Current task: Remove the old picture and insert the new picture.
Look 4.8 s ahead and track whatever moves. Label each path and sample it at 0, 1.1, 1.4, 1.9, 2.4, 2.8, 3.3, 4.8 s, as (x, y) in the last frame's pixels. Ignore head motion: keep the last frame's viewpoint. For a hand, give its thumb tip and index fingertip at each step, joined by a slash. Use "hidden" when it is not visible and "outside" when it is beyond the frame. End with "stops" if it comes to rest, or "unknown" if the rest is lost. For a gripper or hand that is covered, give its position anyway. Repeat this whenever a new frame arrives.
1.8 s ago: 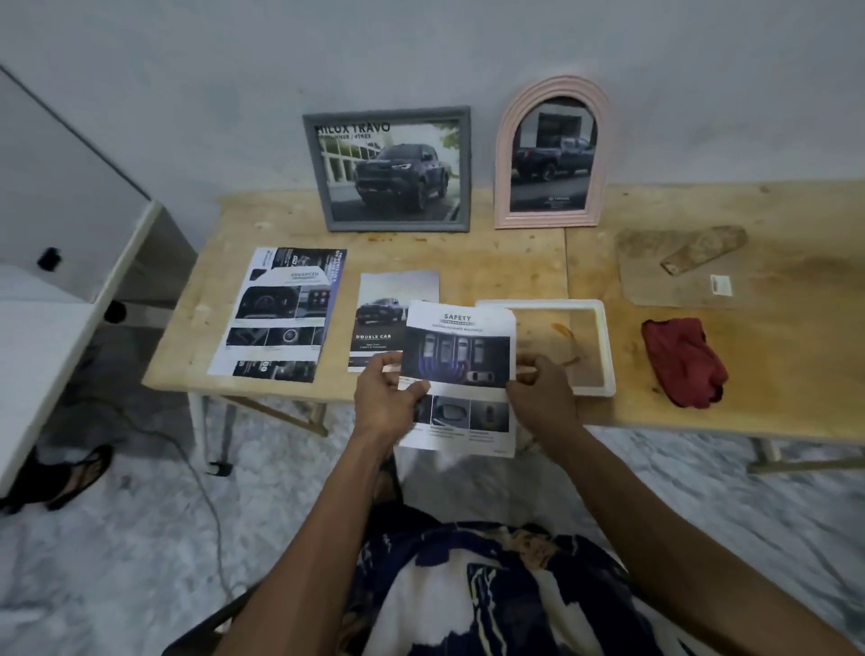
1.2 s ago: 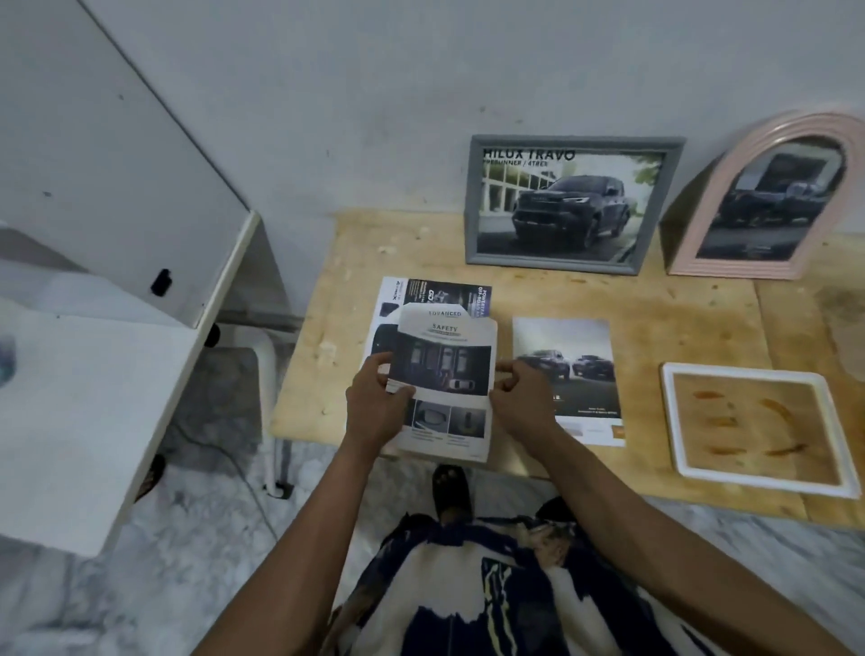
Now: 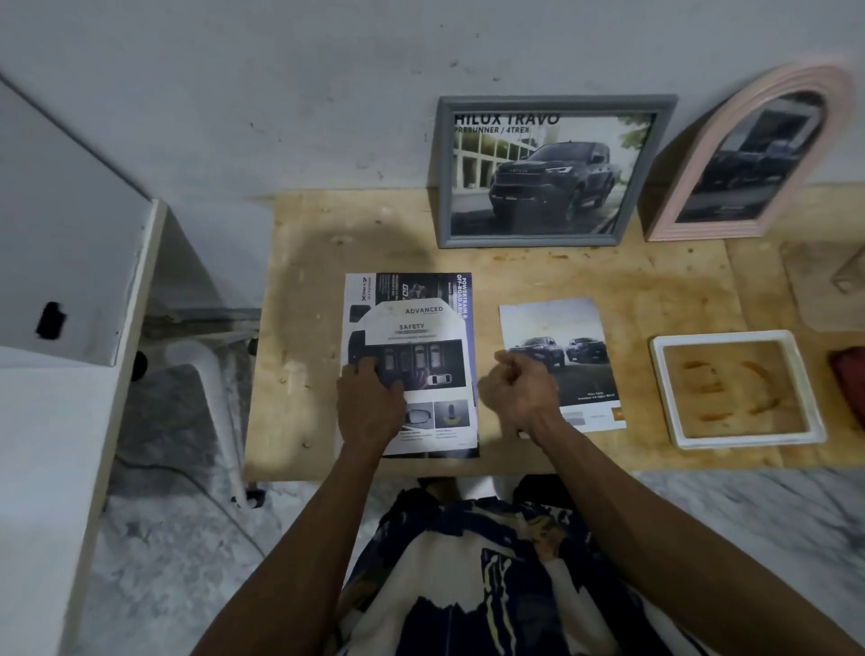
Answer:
"Double Cab" pickup truck picture: (561, 365) (577, 372) (598, 374) (649, 498) (774, 501) (788, 433) (754, 399) (742, 392)
left hand: (398, 384)/(381, 371) (549, 374)/(543, 377) (577, 387)/(570, 379) (662, 547)/(648, 559) (720, 517)/(678, 496) (748, 451)/(724, 431) (717, 415)/(689, 393) (722, 398)/(675, 360)
right hand: (503, 375)/(492, 368) (623, 377)/(618, 364) (651, 363)/(647, 352) (716, 505)/(720, 483) outside outside (837, 409)/(828, 387) (825, 401)/(827, 362)

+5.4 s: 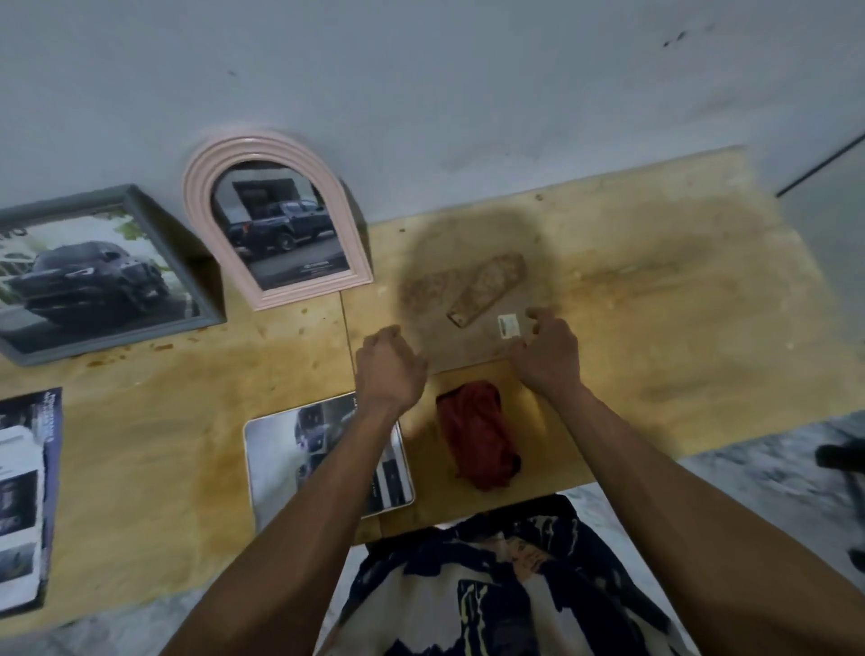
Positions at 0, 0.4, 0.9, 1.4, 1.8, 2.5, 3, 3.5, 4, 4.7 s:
brown back panel with stand: (466, 314) (472, 312) (470, 318) (382, 394) (353, 462) (376, 446) (350, 458) (334, 458) (325, 462) (327, 459)
left hand: (430, 355)/(396, 333) (449, 327)/(420, 325) (429, 322)/(407, 321) (336, 413)/(303, 399) (286, 479)/(269, 467) (257, 491)/(254, 488) (263, 485)/(251, 486) (252, 482)/(255, 496) (266, 476)/(254, 483) (323, 494)/(281, 439)
right hand: (518, 339)/(529, 311) (532, 308)/(544, 287) (520, 289)/(534, 294) (401, 366)/(453, 356) (362, 441)/(409, 429) (381, 425)/(436, 404) (355, 437)/(414, 415) (342, 439)/(399, 417) (329, 443)/(403, 399) (349, 463)/(369, 410)

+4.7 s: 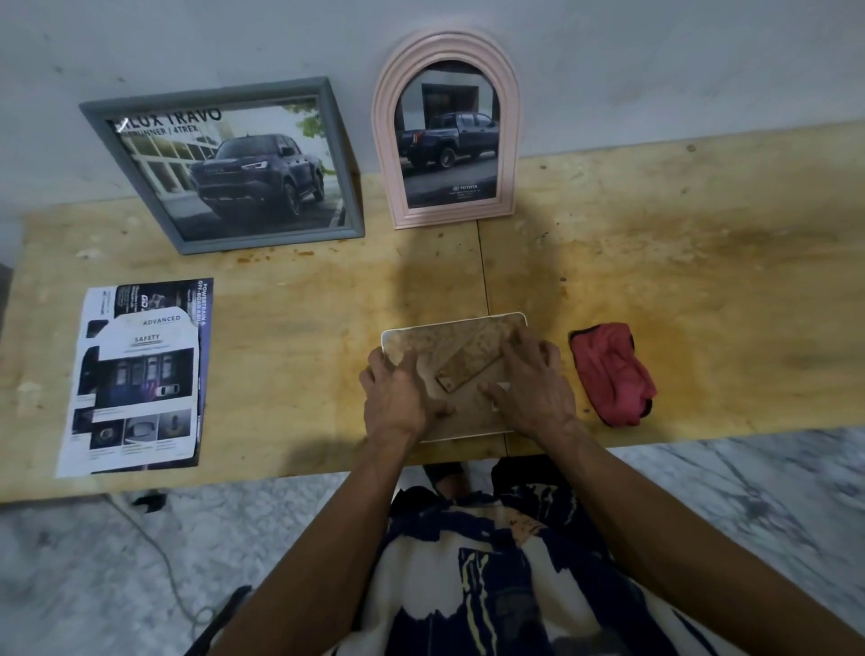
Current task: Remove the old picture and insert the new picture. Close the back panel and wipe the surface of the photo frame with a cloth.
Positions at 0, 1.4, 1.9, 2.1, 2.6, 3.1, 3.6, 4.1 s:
"Double Cab" pickup truck picture: hidden hidden hidden hidden hidden (456, 320) (467, 354) (475, 362)
white photo frame: (456, 377) (456, 377) (457, 377) (456, 373) (432, 338) (461, 307) (467, 349) (473, 359)
brown back panel with stand: (456, 377) (458, 379) (457, 379) (456, 374) (430, 328) hidden hidden hidden
left hand: (457, 407)/(415, 352) (444, 413)/(397, 354) (402, 383)/(392, 383) (398, 380)/(396, 378) (371, 311)/(371, 331) (393, 332)/(399, 320) (419, 376)/(404, 352) (431, 386)/(425, 360)
right hand: (483, 382)/(504, 336) (494, 398)/(506, 342) (491, 400)/(504, 354) (481, 414)/(499, 361) (478, 360)/(474, 345) (536, 295)/(532, 285) (532, 347)/(517, 334) (531, 367)/(519, 370)

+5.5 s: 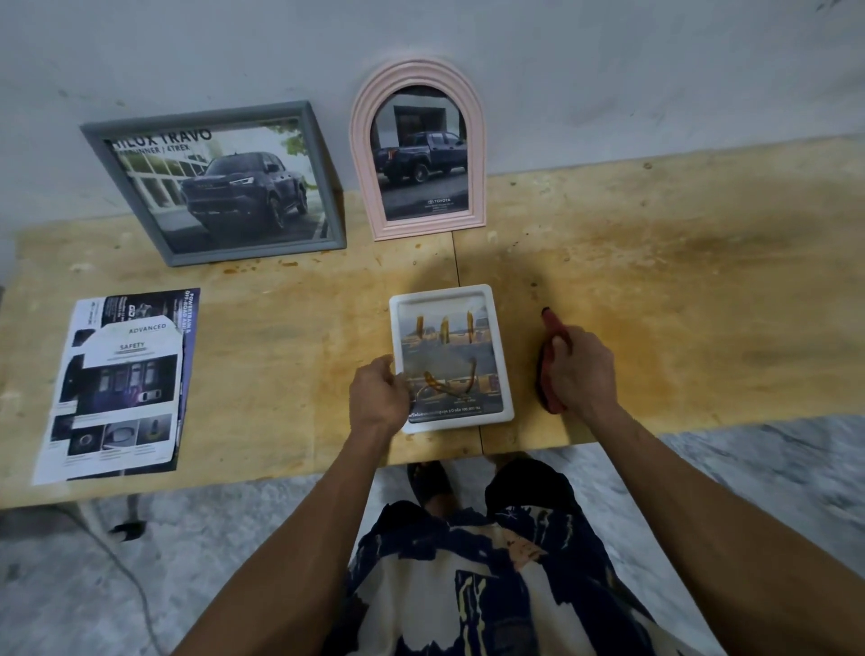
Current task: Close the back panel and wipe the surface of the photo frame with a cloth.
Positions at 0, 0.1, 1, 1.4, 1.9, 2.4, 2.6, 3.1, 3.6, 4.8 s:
red cloth: (553, 358) (545, 352) (480, 313) (467, 303) (417, 314) (406, 325) (411, 348) (427, 407) (474, 382) (457, 325)
left hand: (398, 372)/(399, 363) (397, 365)/(389, 358) (395, 361)/(389, 332) stops
right hand: (564, 336)/(556, 340) (564, 324)/(558, 331) (484, 321)/(488, 305) (472, 329)/(463, 305) (415, 321)/(412, 305) (410, 339)/(404, 305) (417, 364)/(410, 334) (428, 416)/(414, 400) (480, 354)/(470, 337) (459, 307)/(454, 295)

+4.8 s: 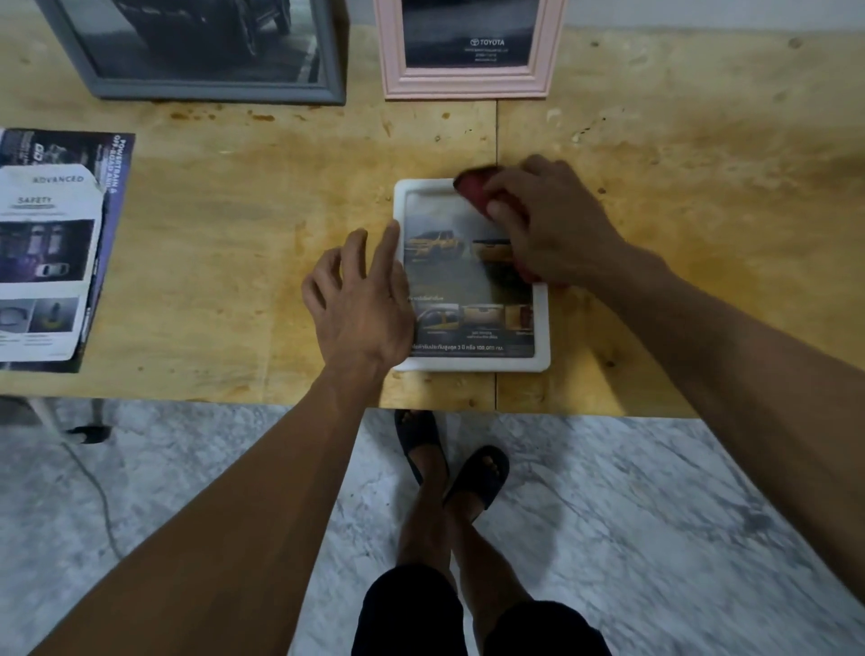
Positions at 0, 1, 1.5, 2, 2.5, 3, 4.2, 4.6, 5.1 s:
red cloth: (495, 210) (474, 333) (530, 230) (464, 209) (428, 256) (440, 296) (673, 286) (677, 292) (681, 323)
left hand: (395, 267)/(388, 227) (393, 268)/(388, 232) (396, 268)/(390, 231) (394, 268)/(390, 234) (388, 271)/(390, 232) (396, 264)/(392, 230) (399, 268)/(390, 226) (400, 268)/(391, 226) (396, 265)/(394, 266)
right hand: (495, 199)/(489, 185) (495, 345)/(495, 359) (515, 239)/(523, 219) (448, 245)/(445, 199) (430, 295)/(415, 269) (439, 297)/(430, 285) (688, 325)/(676, 295) (668, 323)/(657, 304) (548, 297)/(541, 284)

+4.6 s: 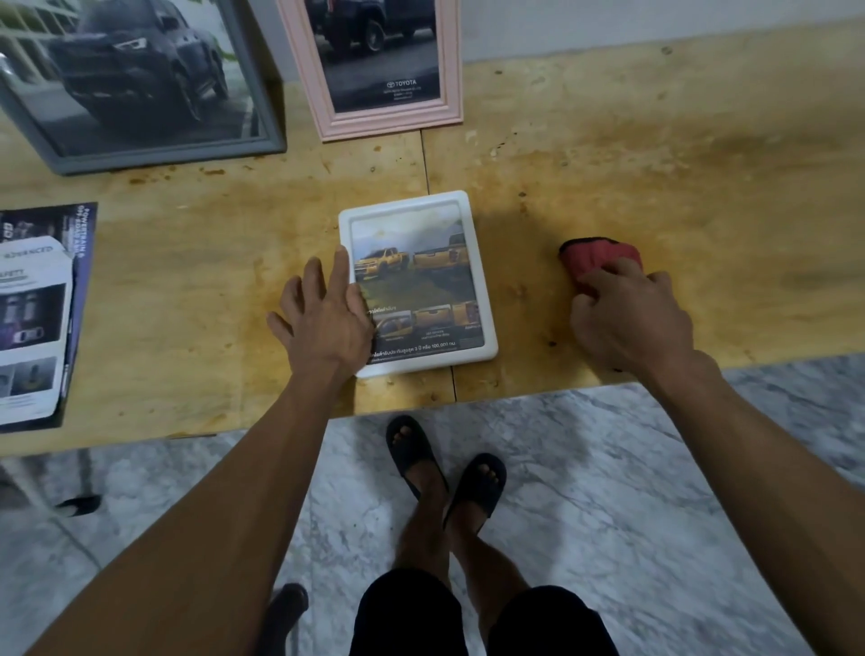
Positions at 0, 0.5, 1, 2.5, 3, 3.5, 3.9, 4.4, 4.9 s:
"Double Cab" pickup truck picture: (416, 281) (416, 282) (422, 281) outside outside outside (592, 2) (572, 19) (576, 15)
white photo frame: (416, 281) (416, 282) (422, 281) outside outside outside outside (572, 18) (576, 13)
red cloth: (600, 271) (609, 297) stops
left hand: (350, 284)/(338, 250) (345, 283)/(346, 284) (357, 281)/(352, 277) outside outside outside outside (527, 20)/(530, 15) (534, 25)/(516, 6)
right hand: (588, 297)/(582, 283) (483, 290)/(477, 281) (479, 298)/(476, 280) outside outside outside outside (644, 6)/outside (644, 7)/outside

